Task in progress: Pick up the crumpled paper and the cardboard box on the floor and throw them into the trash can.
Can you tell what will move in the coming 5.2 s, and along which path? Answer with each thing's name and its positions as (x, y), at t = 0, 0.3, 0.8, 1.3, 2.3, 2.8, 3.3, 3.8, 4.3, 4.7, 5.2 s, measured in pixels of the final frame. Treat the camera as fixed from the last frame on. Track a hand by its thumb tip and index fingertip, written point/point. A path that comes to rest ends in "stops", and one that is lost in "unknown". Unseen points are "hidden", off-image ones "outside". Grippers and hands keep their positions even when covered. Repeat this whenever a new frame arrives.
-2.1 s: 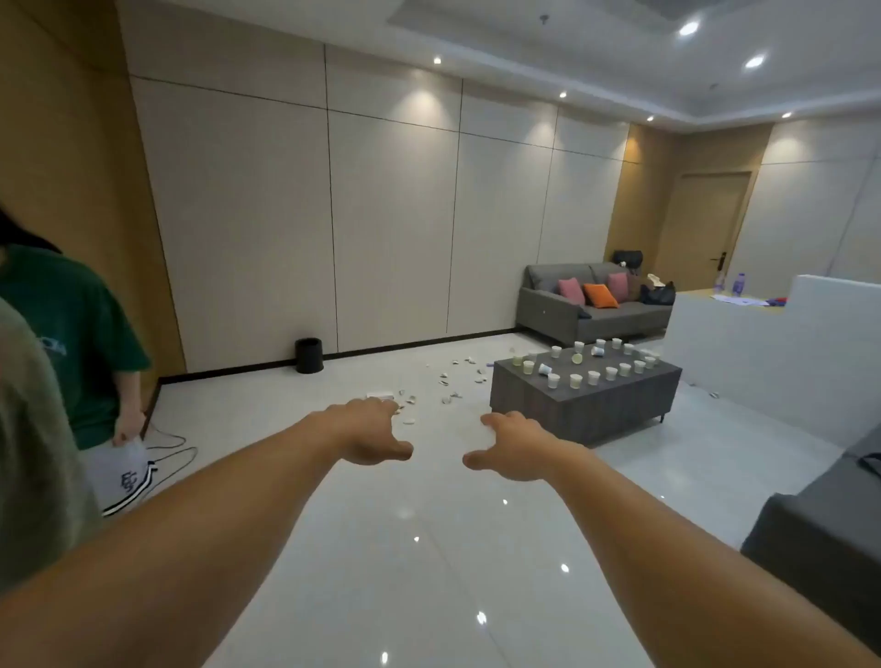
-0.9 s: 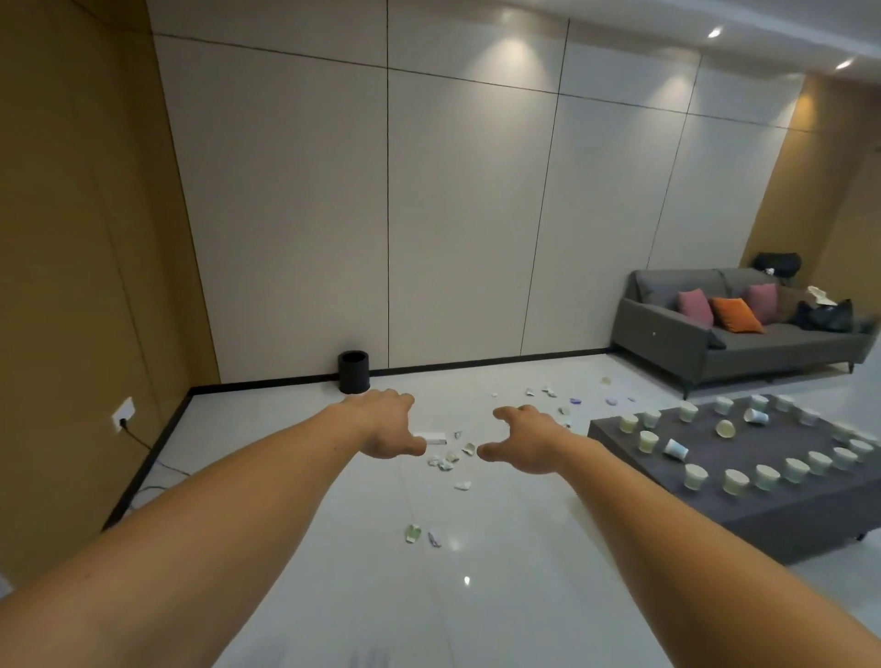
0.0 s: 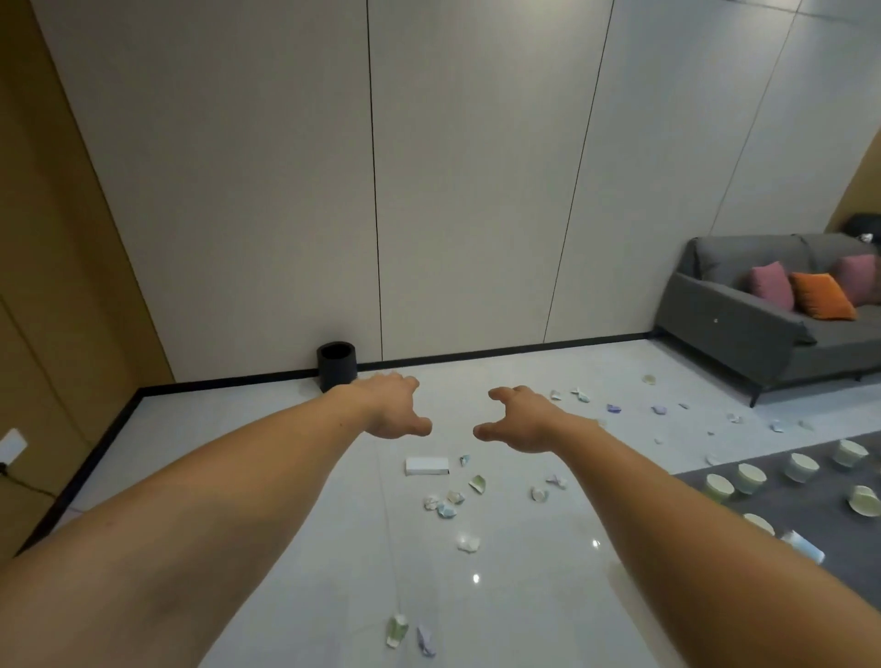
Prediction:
crumpled lilac paper: (425, 640) (425, 640) (425, 640) (425, 640) (407, 585) (370, 611) (366, 511) (319, 361) (326, 290) (319, 276) (317, 275)
crushed green paper cup: (396, 631) (396, 631) (396, 631) (396, 631) (396, 631) (394, 629) (384, 502) (343, 353) (347, 290) (338, 270) (330, 267)
left hand: (430, 422)/(412, 379) (435, 371)/(419, 343) (403, 374)/(393, 364) (410, 501)/(400, 497) (410, 580)/(409, 567) (375, 600)/(370, 602) (370, 503)/(365, 499) (321, 359)/(319, 354) (327, 291)/(325, 288) (319, 276)/(318, 274) (318, 273)/(318, 273)
right hand: (473, 429)/(493, 388) (458, 377)/(470, 352) (420, 375)/(431, 364) (415, 513)/(420, 505) (402, 570)/(408, 566) (405, 641)/(390, 627) (385, 515)/(387, 507) (349, 371)/(359, 365) (352, 307)/(360, 302) (342, 285)/(348, 281) (333, 279)/(340, 278)

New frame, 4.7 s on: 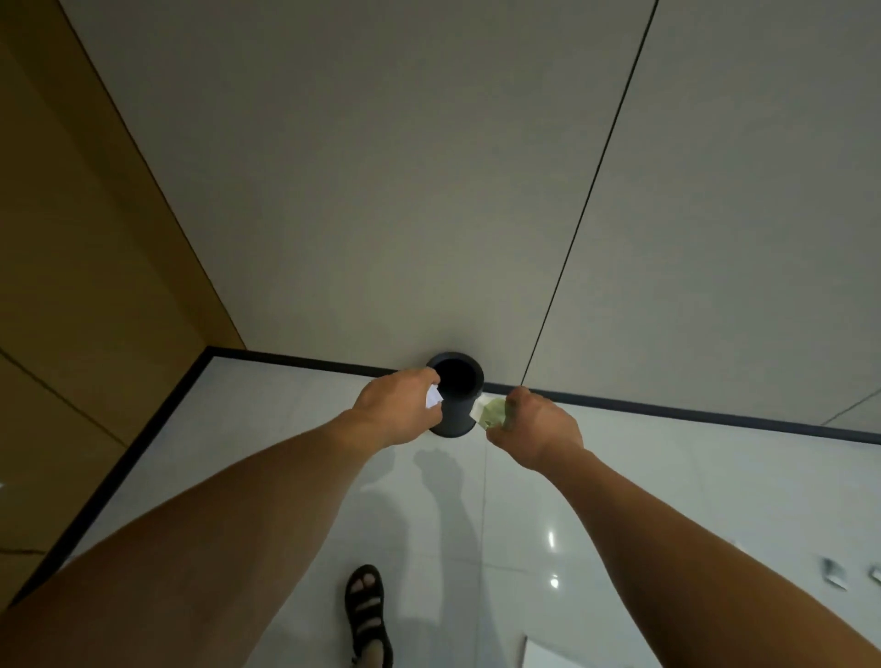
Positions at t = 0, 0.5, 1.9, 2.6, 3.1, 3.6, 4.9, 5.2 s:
crumpled lilac paper: (434, 397) (442, 290) hidden hidden hidden hidden hidden hidden
crushed green paper cup: (490, 412) (474, 308) hidden hidden hidden hidden hidden hidden
long white cardboard box: (551, 657) (551, 657) (551, 657) (551, 657) (551, 657) (551, 657) outside outside
left hand: (435, 399)/(435, 377) (444, 300)/(444, 293) (476, 352)/(480, 335) (629, 511)/(655, 499) (663, 654)/(688, 646) outside/(621, 664) outside outside
right hand: (491, 426)/(510, 403) (473, 321)/(489, 314) (480, 358)/(500, 354) (611, 528)/(655, 559) outside (577, 663)/outside outside outside

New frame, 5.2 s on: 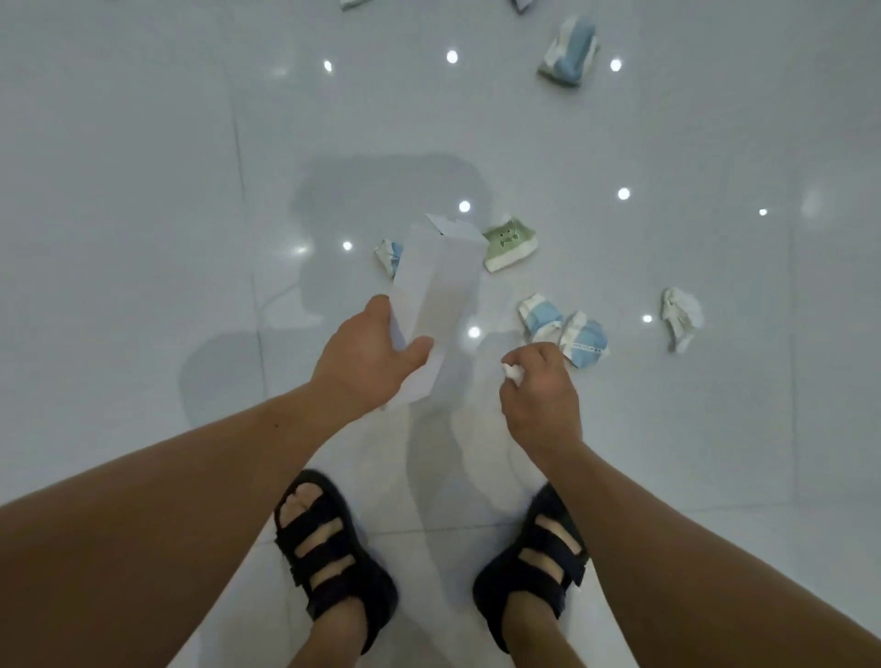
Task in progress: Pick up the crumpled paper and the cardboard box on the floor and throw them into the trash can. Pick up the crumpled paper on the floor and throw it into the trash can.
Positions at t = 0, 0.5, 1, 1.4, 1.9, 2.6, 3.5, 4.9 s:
long white cardboard box: (435, 306) outside hidden hidden outside outside stops
crumpled white paper ball: (512, 372) hidden hidden hidden outside hidden hidden hidden
right hand: (513, 382)/(505, 366) outside unknown

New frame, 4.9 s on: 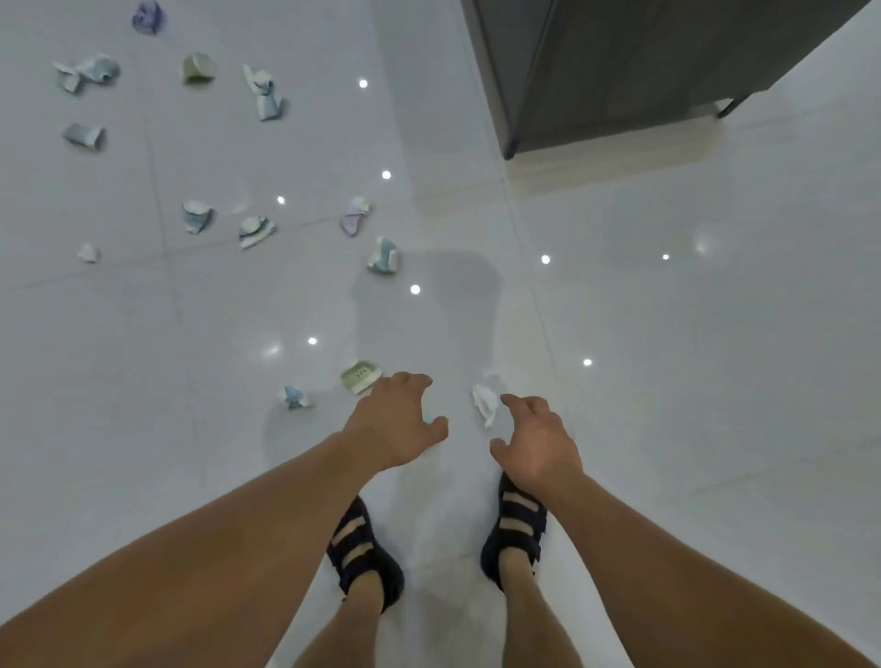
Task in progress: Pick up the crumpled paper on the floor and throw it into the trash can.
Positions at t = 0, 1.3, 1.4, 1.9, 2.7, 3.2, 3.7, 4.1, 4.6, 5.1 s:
crumpled white tissue: (485, 404) (372, 406) (368, 421) (347, 419) outside hidden hidden outside hidden hidden
crushed blue and white paper cup: (421, 431) (421, 431) (418, 429) (413, 416) outside hidden hidden outside outside hidden
left hand: (446, 415)/(426, 372) (374, 405)/(373, 400) (366, 420)/(366, 413) (342, 421)/(339, 414) outside unknown
right hand: (497, 434)/(506, 389) (413, 429)/(416, 391) (413, 446)/(417, 404) (408, 434)/(406, 392) outside unknown

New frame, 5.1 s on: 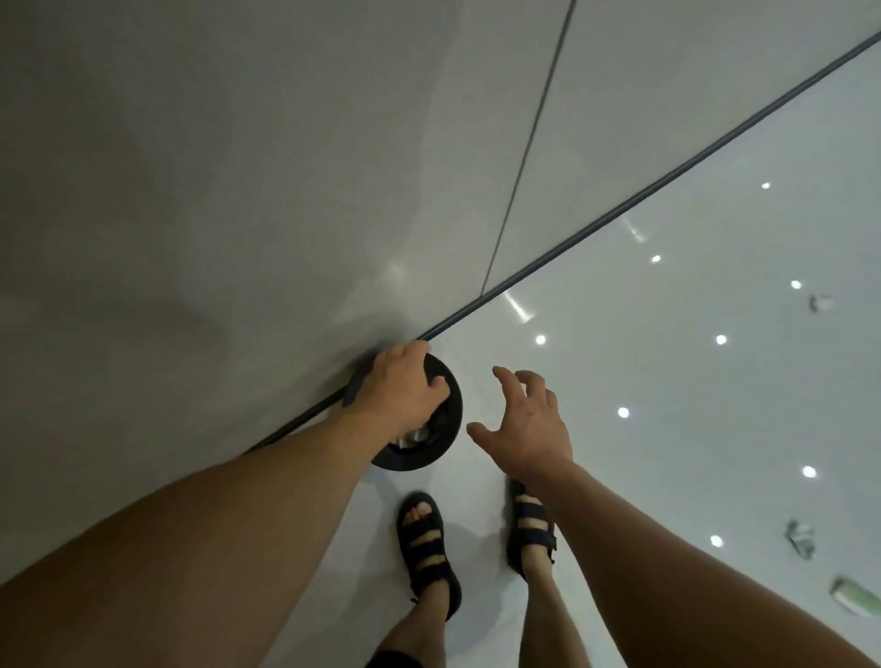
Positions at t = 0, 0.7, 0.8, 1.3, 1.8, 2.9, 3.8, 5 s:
crushed blue and white paper cup: (839, 650) (839, 650) (839, 650) (839, 650) (839, 650) (875, 607) outside outside
flattened green paper cup: (856, 596) (856, 596) (856, 596) (856, 596) (856, 596) (856, 596) outside outside
left hand: (441, 375)/(423, 342) outside outside outside outside outside outside outside
right hand: (467, 420)/(497, 364) outside outside outside outside (879, 625)/outside outside outside

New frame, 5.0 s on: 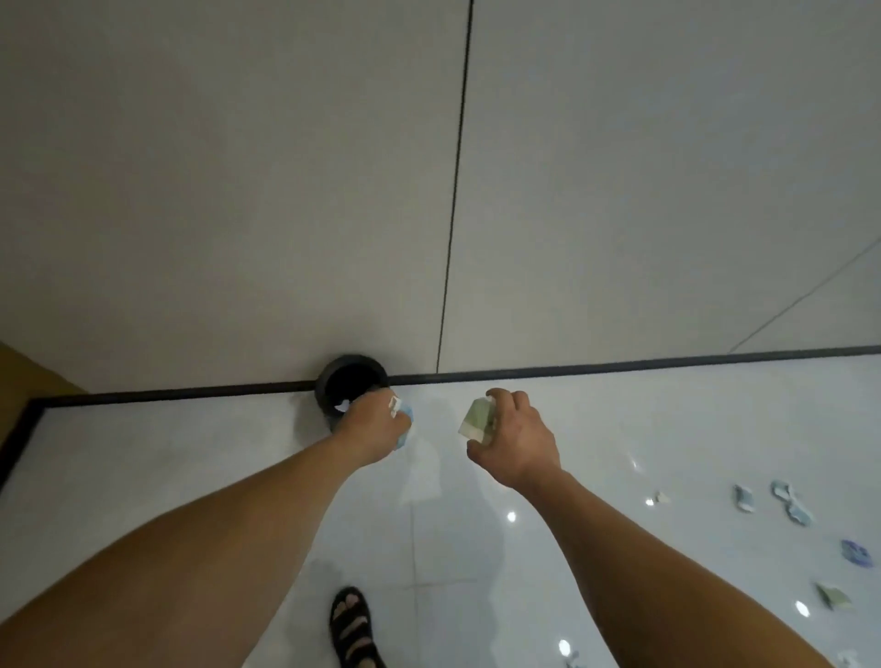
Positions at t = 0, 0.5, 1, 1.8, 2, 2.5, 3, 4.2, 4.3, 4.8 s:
crushed blue and white paper cup: (401, 416) (297, 335) (338, 329) hidden hidden hidden hidden hidden hidden hidden
flattened green paper cup: (478, 419) (359, 342) (362, 345) hidden hidden hidden hidden hidden hidden hidden
small crumpled blue and white paper: (577, 664) (577, 664) (577, 664) (577, 664) (577, 664) (577, 664) (577, 664) (577, 664) (577, 664) outside
left hand: (399, 419)/(398, 423) (297, 339)/(291, 342) (337, 327)/(335, 332) (344, 313)/(344, 303) (370, 292)/(376, 281) (533, 378)/(553, 352) outside/(775, 635) (644, 657)/(641, 637) (624, 650)/(621, 631) outside
right hand: (469, 441)/(488, 395) (350, 363)/(369, 326) (352, 356)/(369, 336) (350, 332)/(384, 315) (374, 325)/(419, 312) (537, 465)/(620, 480) outside (605, 667)/outside (580, 663)/(604, 667) outside

